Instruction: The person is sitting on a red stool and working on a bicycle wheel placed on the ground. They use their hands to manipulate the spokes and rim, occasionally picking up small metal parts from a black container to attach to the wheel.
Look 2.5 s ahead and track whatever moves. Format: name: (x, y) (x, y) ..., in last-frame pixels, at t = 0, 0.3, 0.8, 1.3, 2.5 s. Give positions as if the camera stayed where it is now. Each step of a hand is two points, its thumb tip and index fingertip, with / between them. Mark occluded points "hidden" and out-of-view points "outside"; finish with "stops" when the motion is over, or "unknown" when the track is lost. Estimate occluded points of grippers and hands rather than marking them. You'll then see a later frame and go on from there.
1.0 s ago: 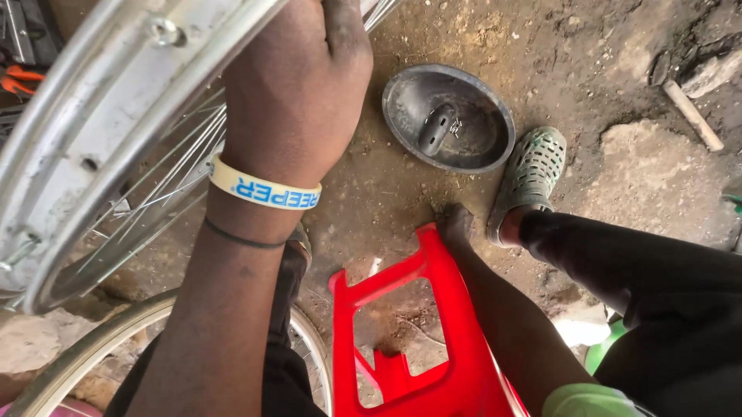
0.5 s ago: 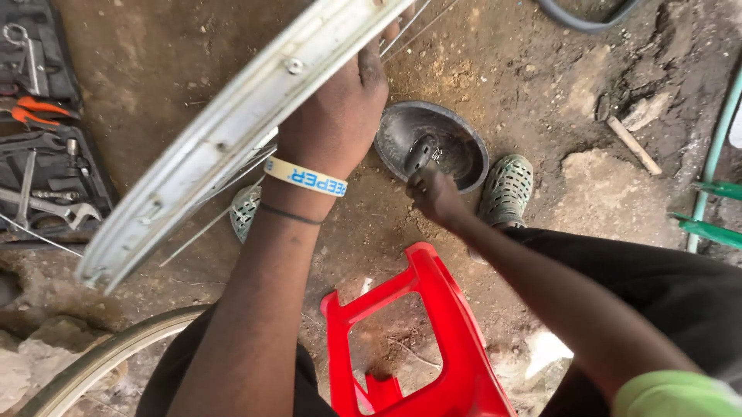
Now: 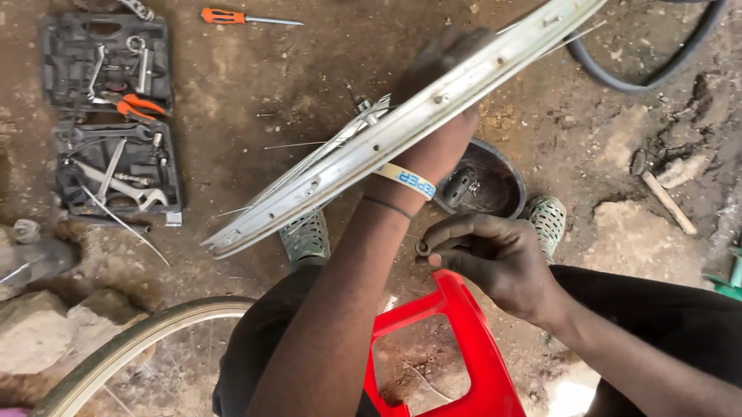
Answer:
silver spoked bicycle wheel rim: (388, 133) (389, 139) (397, 119) (376, 113) (380, 59)
small metal nut: (422, 247) (425, 251) (459, 215) hidden hidden
left hand: (458, 80)/(499, 44) (468, 87)/(500, 50) (455, 84)/(494, 44) (467, 60)/(495, 61) (465, 46)/(480, 58)
right hand: (434, 263)/(429, 241) (437, 263)/(431, 250) (474, 224)/(461, 209) (510, 187)/(503, 185) (578, 36)/outside

